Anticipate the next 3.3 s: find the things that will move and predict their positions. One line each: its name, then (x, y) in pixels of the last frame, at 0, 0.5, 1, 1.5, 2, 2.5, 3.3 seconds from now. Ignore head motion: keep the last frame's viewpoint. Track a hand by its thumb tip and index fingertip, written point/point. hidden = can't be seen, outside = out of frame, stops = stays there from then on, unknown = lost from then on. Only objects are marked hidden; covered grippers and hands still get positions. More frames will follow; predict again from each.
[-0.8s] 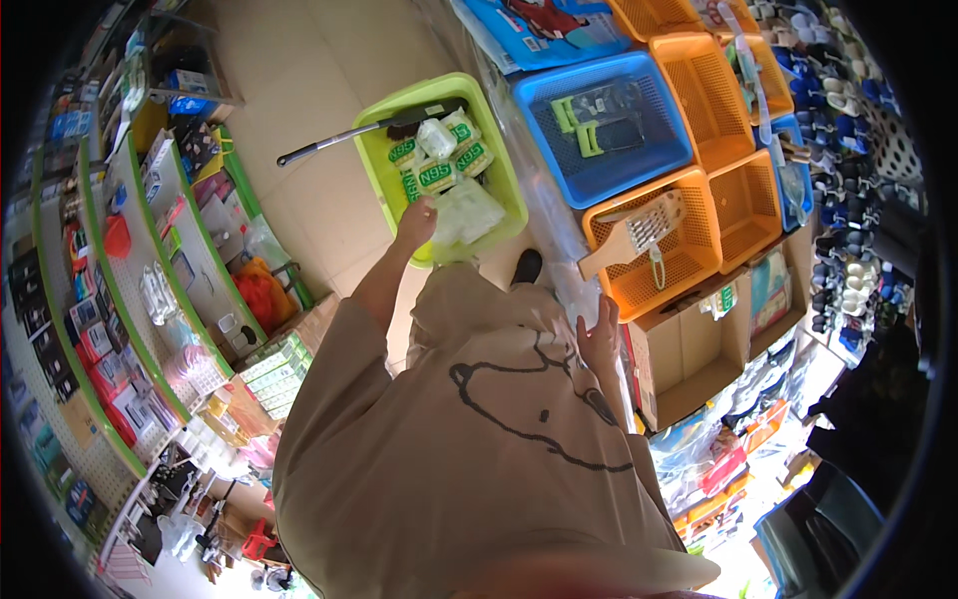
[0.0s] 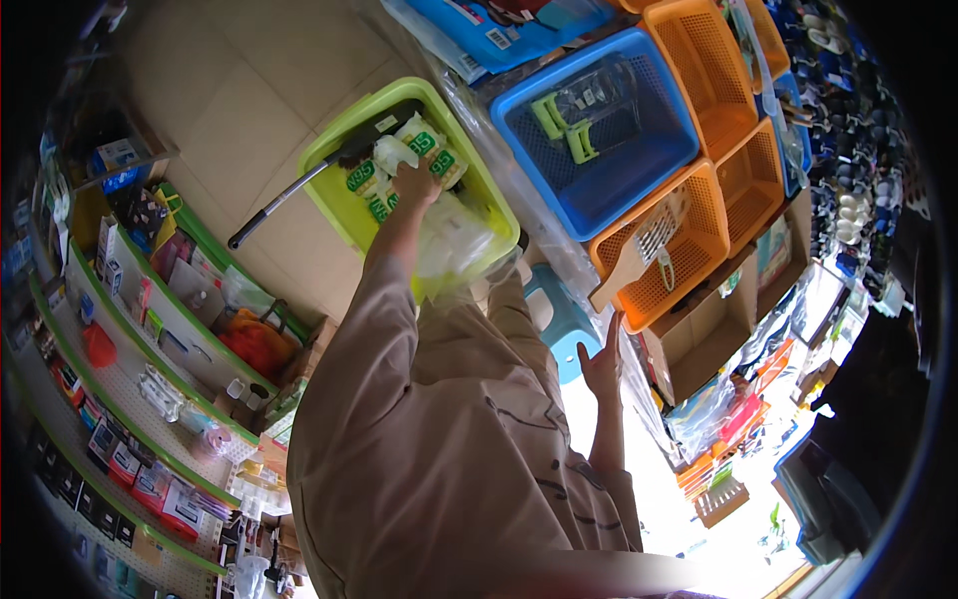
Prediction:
white and green N95 mask packet: (395, 154) (418, 180) (620, 355) (706, 377) (744, 306) (738, 271) (753, 314)
left hand: (435, 177)/(421, 160) (402, 213)/(388, 210) (549, 329)/(542, 284) (638, 353)/(645, 320) (473, 307)/(456, 290) (450, 354)/(437, 342) (420, 298)/(409, 285)
right hand: (582, 348)/(622, 314) (583, 345)/(619, 306) (660, 344)/(622, 331) (685, 356)/(678, 337) (731, 294)/(726, 293) (720, 265)/(721, 267) (608, 328)/(627, 302)

